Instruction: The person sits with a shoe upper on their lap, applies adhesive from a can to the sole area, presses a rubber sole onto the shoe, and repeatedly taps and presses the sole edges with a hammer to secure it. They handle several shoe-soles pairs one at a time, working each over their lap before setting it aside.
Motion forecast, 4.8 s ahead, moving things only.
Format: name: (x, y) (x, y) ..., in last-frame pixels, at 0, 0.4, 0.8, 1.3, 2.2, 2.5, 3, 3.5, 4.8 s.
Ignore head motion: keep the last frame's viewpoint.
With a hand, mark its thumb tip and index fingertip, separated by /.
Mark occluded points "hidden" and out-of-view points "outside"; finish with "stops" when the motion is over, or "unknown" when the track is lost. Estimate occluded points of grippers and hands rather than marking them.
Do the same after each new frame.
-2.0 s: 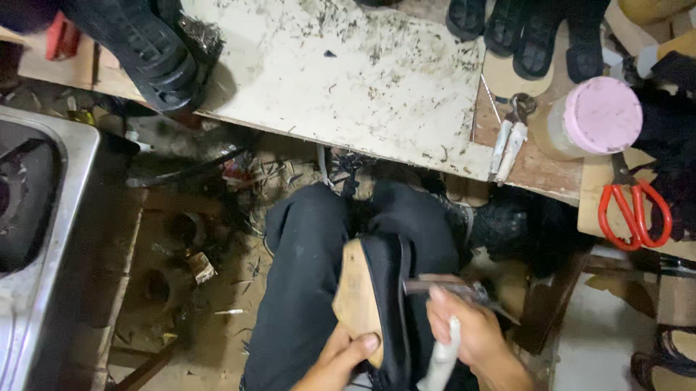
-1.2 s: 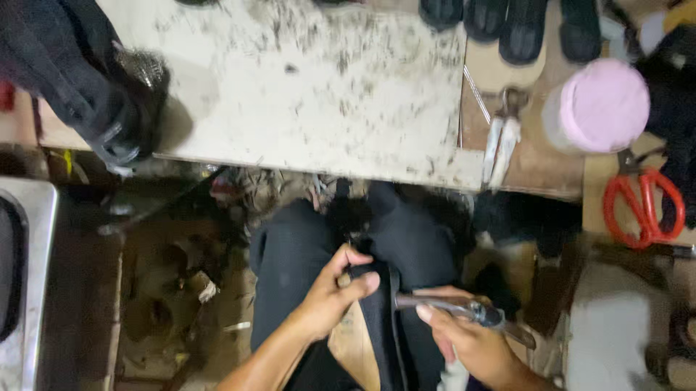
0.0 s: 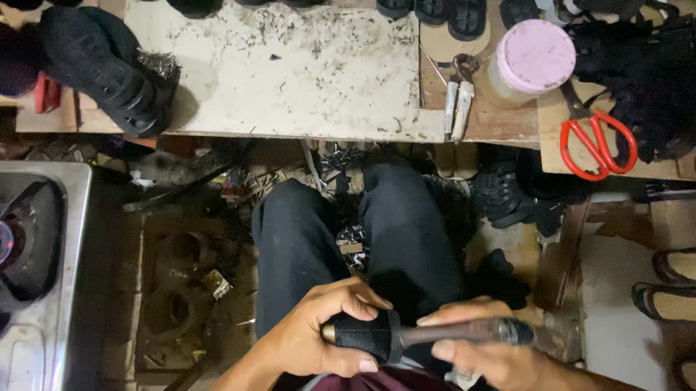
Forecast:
black shoe on wooden last: (362, 335) (373, 364) (385, 334) (359, 290) (362, 299) (362, 295) (358, 286) (359, 280) (351, 213)
hammer with white handle: (473, 335) (485, 344) (473, 368) (471, 337) (448, 305) (446, 298) (467, 354) (448, 352) (501, 322)
left hand: (372, 369)/(372, 317) outside/(378, 347) (290, 323)/(326, 322) (349, 295)/(364, 286) (354, 314)/(363, 292) (356, 308)/(362, 288) (351, 297)/(360, 278) (340, 314)/(352, 274) (303, 213)/(302, 197)
right hand: (445, 348)/(425, 328) (435, 368)/(425, 308) (399, 384)/(422, 293) (436, 339)/(424, 310) (411, 317)/(405, 313) (411, 294)/(409, 294) (421, 350)/(416, 328) (439, 367)/(432, 327) (437, 311)/(451, 291)

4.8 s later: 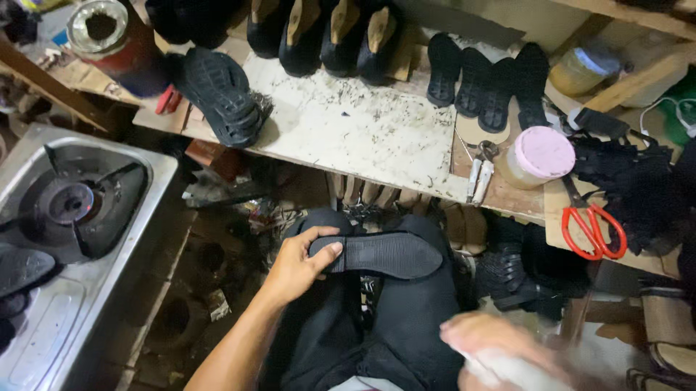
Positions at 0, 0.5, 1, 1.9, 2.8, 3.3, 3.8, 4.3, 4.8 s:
black shoe on wooden last: (378, 256) (376, 257) (387, 255) (384, 259) (369, 242) (390, 252) (391, 255) (370, 282) (364, 281)
hammer with white handle: (506, 367) (431, 303) outside (456, 303) (426, 267) (444, 301) (456, 298) (449, 173) (444, 181)
left hand: (339, 247)/(338, 235) (340, 251)/(337, 238) (362, 254)/(380, 222) (351, 285)/(340, 224) (343, 271)/(328, 226) (368, 273)/(387, 221) (373, 284)/(387, 221) (375, 319)/(366, 252) (353, 295)/(360, 256)
right hand: (448, 351)/(464, 332) (430, 329)/(431, 308) (470, 361)/(468, 337) (437, 321)/(452, 314) (418, 296)/(423, 270) (435, 323)/(445, 302) (441, 315)/(449, 308) (454, 205)/(465, 174) (378, 296)/(383, 257)

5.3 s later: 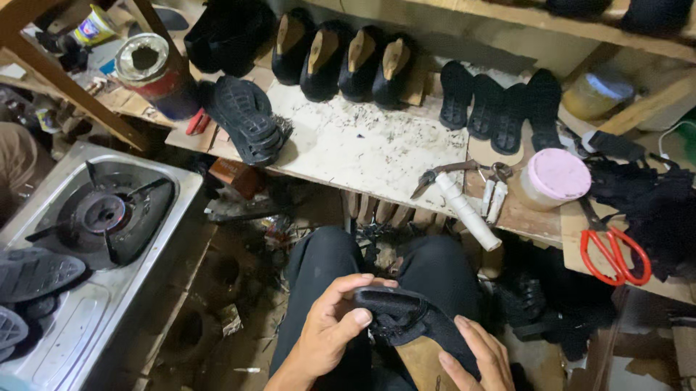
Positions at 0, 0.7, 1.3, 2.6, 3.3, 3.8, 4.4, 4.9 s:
black shoe on wooden last: (419, 337) (370, 353) (384, 386) (360, 350) (373, 383) (359, 371) (372, 368) (374, 346)
left hand: (365, 315)/(372, 280) (363, 292)/(377, 266) (386, 332)/(397, 287) (350, 258)/(372, 273) (366, 309)/(381, 297) (338, 285)/(360, 277) (345, 279)/(366, 273) (336, 264)/(363, 275)
right hand: (447, 362)/(442, 345) outside/(420, 362) (392, 315)/(408, 333) outside/(419, 369) (402, 355)/(401, 348) outside/(395, 376) (408, 384)/(403, 369) outside/(419, 369)

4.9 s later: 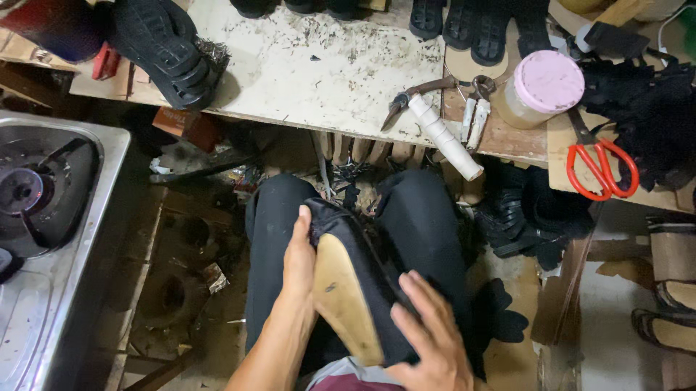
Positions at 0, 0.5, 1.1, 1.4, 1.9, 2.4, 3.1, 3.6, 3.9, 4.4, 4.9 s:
black shoe on wooden last: (355, 288) (414, 255) (409, 237) (405, 212) (403, 233) (368, 272) (362, 272) (366, 274) (362, 280) (364, 280) (361, 275)
hammer with white handle: (435, 126) (435, 126) (435, 126) (435, 126) (435, 126) (430, 116) (468, 259) (446, 259) (448, 251) (442, 281) (453, 245)
left hand: (305, 208)/(337, 216) (370, 257)/(343, 198) (373, 250)/(339, 185) (392, 281)/(354, 194) (389, 266)/(328, 181) (377, 248)/(381, 216) (380, 247)/(384, 223) (389, 252)/(383, 231) (384, 250)/(379, 238) (389, 247)/(383, 236) (384, 235)/(383, 224)
right hand: (377, 364)/(401, 306) (451, 292)/(424, 266) (443, 276)/(434, 253) (433, 251)/(428, 234) (428, 265)/(423, 230) (426, 138)/(439, 114) (432, 259)/(428, 239) (420, 262)/(406, 236) (413, 252)/(407, 228) (425, 281)/(407, 248) (414, 261)/(404, 233)

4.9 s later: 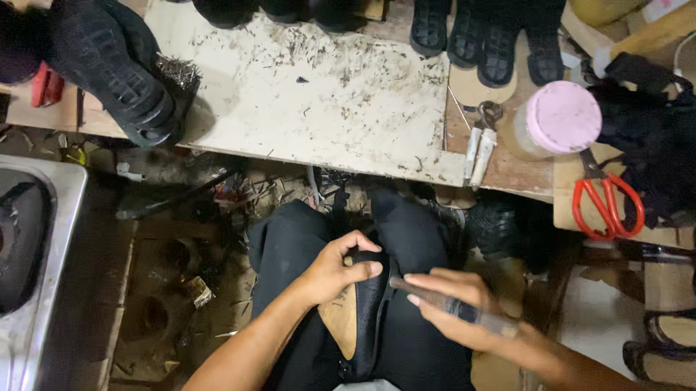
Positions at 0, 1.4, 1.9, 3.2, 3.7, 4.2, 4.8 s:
black shoe on wooden last: (355, 313) (362, 337) (392, 293) (387, 210) outside outside outside
hammer with white handle: (457, 308) (453, 149) stops
left hand: (379, 269)/(377, 255) (350, 283)/(350, 266) (299, 283)/(305, 247) (365, 324)/(351, 232) (371, 250)/(370, 228) (373, 245)/(367, 216) (373, 225)/(365, 202)
right hand: (412, 306)/(401, 277) (394, 296)/(375, 271) (395, 338)/(438, 225) (414, 290)/(434, 216) outside unknown

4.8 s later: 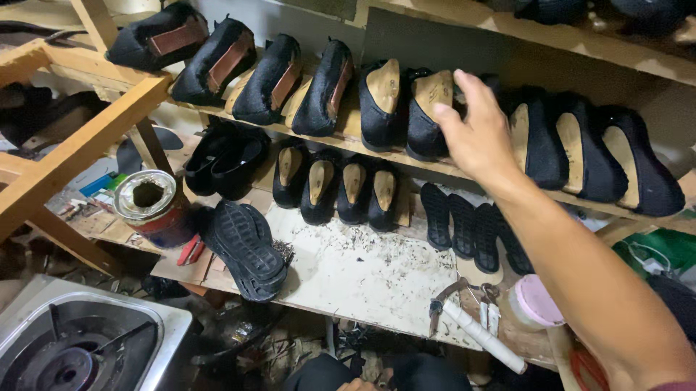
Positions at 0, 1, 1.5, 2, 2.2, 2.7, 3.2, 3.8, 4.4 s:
black lasted shoe with reddish shank: (489, 92) outside outside outside outside outside outside outside outside
black rubber sole: (462, 225) (462, 225) (462, 225) (462, 225) (462, 225) (456, 225) (476, 220) outside outside
left hand: (415, 383)/(407, 364) outside/(390, 337) outside outside/(389, 390) outside/(384, 390) outside outside/(385, 380) outside outside
right hand: (431, 106)/(455, 62) outside/(497, 380) (467, 370)/(452, 351) (481, 241)/(488, 221) (479, 245)/(489, 224) (437, 226)/(452, 220) (472, 208)/(466, 200) outside outside

